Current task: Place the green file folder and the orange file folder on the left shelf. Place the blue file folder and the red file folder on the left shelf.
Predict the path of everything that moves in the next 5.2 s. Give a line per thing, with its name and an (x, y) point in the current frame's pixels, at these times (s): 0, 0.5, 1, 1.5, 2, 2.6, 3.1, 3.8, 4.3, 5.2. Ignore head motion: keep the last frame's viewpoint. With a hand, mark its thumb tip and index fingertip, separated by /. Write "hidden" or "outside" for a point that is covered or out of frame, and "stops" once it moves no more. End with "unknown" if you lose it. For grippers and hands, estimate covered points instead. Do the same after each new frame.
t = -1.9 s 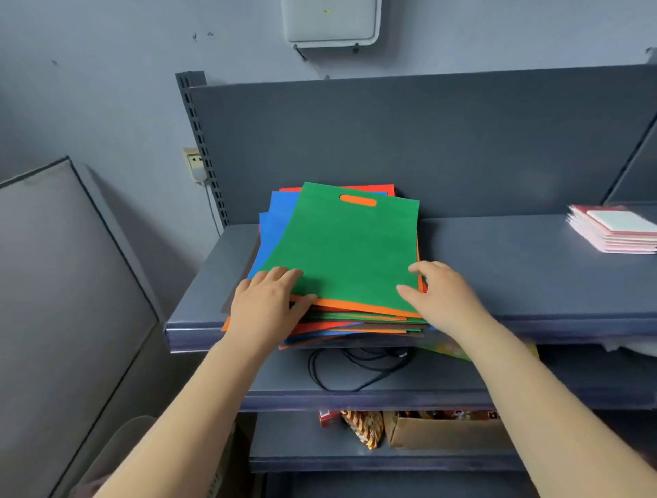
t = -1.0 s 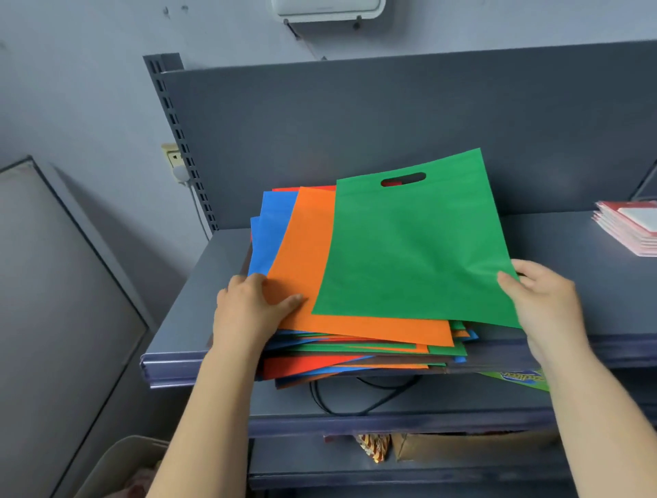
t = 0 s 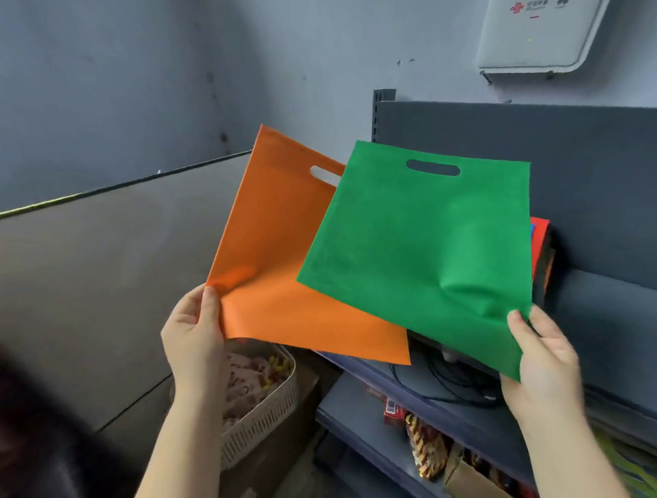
green file folder bag: (431, 249) (91, 305) outside hidden hidden hidden hidden hidden hidden hidden
orange file folder bag: (293, 257) outside outside (4, 376) stops
left hand: (209, 287)/(224, 283) outside outside unknown
right hand: (503, 312)/(500, 296) (209, 353)/(175, 346) outside outside unknown

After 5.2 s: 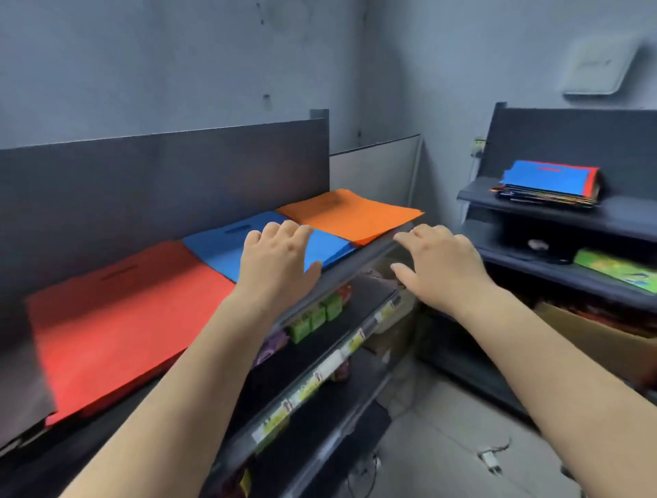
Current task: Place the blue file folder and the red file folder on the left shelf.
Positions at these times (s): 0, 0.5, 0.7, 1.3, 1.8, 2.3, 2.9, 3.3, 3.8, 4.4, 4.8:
blue file folder bag: (546, 177) (546, 177) (546, 177) (546, 177) (546, 177) (555, 179) (569, 180) (574, 173) (566, 162) (560, 187) (550, 173)
red file folder bag: hidden hidden hidden hidden hidden (521, 166) (526, 172) (527, 174) (518, 159) (505, 185) (495, 165)
left hand: (321, 255)/(310, 222) (444, 199)/(439, 181) (477, 190)/(473, 173) (522, 178)/(519, 169) (523, 187)/(520, 186) (538, 192)/(541, 188) (517, 186)/(504, 186) (514, 176)/(511, 176) (495, 157)/(498, 156) (495, 188)/(491, 188) (482, 177)/(488, 173)
right hand: (387, 257)/(393, 228) (499, 201)/(509, 179) (527, 192)/(537, 173) (569, 178)/(575, 168) (570, 192)/(581, 193) (577, 193)/(580, 196) (590, 202)/(592, 206) (606, 193)/(606, 190) (599, 179)/(598, 175) (595, 203)/(592, 205) (582, 193)/(578, 182)

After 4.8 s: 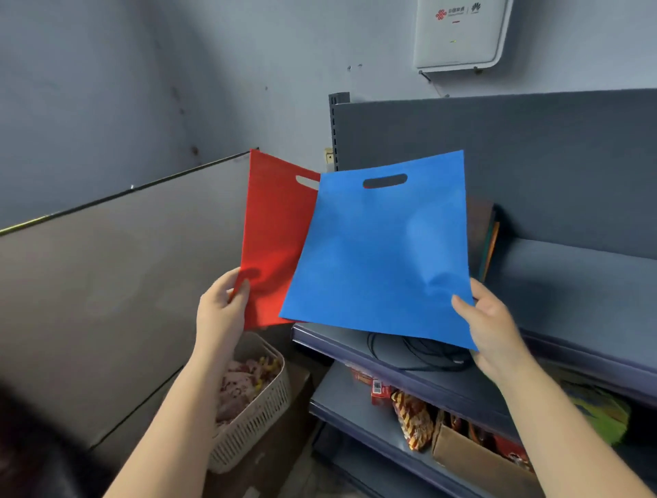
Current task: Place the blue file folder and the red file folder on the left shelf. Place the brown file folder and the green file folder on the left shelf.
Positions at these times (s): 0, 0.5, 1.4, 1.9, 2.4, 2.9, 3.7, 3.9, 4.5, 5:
blue file folder bag: (385, 252) (161, 251) hidden hidden hidden hidden hidden hidden hidden hidden
red file folder bag: (279, 241) outside hidden hidden hidden hidden hidden hidden hidden hidden
left hand: (244, 279)/(255, 267) outside unknown
right hand: (449, 295)/(439, 272) (263, 297)/(251, 266) unknown

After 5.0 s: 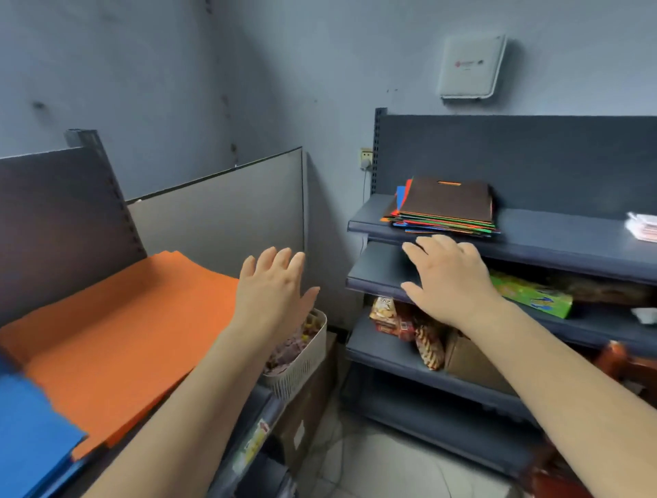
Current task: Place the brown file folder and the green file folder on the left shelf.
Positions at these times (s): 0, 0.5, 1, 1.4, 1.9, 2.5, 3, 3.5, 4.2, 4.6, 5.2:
brown file folder bag: (448, 200) (448, 200) (448, 200) (448, 200) (446, 201) (455, 201) (460, 193) (471, 183) (466, 210) (357, 196) (11, 279)
green file folder bag: hidden hidden hidden hidden (411, 184) (413, 190) (412, 184) (403, 177) (374, 208) (248, 213) outside
left hand: (318, 283)/(302, 248) (429, 236)/(418, 213) (426, 212)/(417, 205) (428, 212)/(421, 211) (430, 207)/(429, 211) (405, 211)/(397, 214) (393, 195)/(396, 194) (367, 199)/(371, 195) (333, 259)/(340, 249) (205, 294)/(210, 285) unknown
right hand: (397, 277)/(401, 235) (481, 234)/(487, 214) (469, 217)/(475, 206) (470, 218)/(486, 219) (482, 216)/(487, 215) (495, 221)/(496, 216) (507, 213)/(508, 205) (509, 220)/(512, 209) (523, 255)/(523, 239) (420, 242)/(423, 226) (163, 322)/(146, 311)

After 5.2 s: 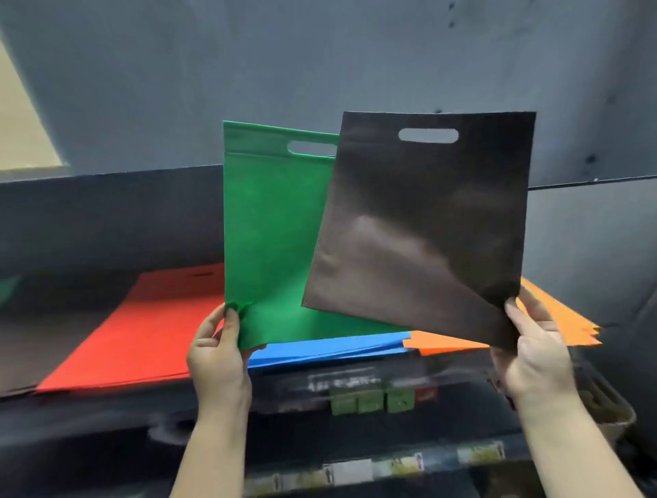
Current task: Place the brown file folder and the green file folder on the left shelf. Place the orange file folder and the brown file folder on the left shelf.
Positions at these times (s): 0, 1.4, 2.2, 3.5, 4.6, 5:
brown file folder bag: (423, 224) outside outside (123, 283) (140, 321) (140, 321)
green file folder bag: (285, 238) outside outside (5, 343) (5, 343) hidden
right hand: (501, 298)/(504, 282) outside outside outside (103, 377)/(140, 326) outside/(332, 431)

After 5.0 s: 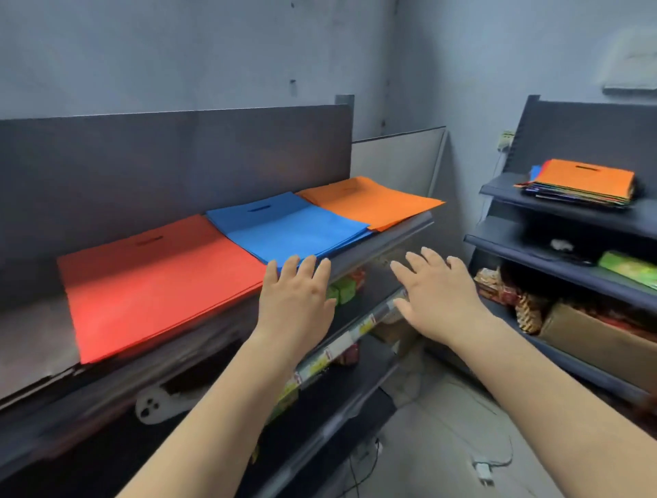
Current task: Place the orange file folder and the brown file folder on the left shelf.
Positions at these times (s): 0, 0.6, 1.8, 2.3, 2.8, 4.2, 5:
orange file folder bag: (585, 178) (585, 178) (585, 178) (581, 177) (589, 180) (601, 164) (452, 152)
brown file folder bag: hidden hidden hidden (556, 156) (556, 156) (544, 149) (428, 142)
left hand: (336, 290)/(328, 248) (506, 231)/(498, 210) (567, 183)/(559, 178) (568, 189)/(566, 187) (553, 182)/(546, 182) (509, 165)/(511, 161) (384, 174)/(390, 169)
right hand: (388, 291)/(388, 251) (542, 243)/(552, 221) (608, 189)/(617, 188) (607, 197)/(618, 206) (638, 192)/(639, 196) (648, 197)/(649, 189) (499, 182)/(499, 174)

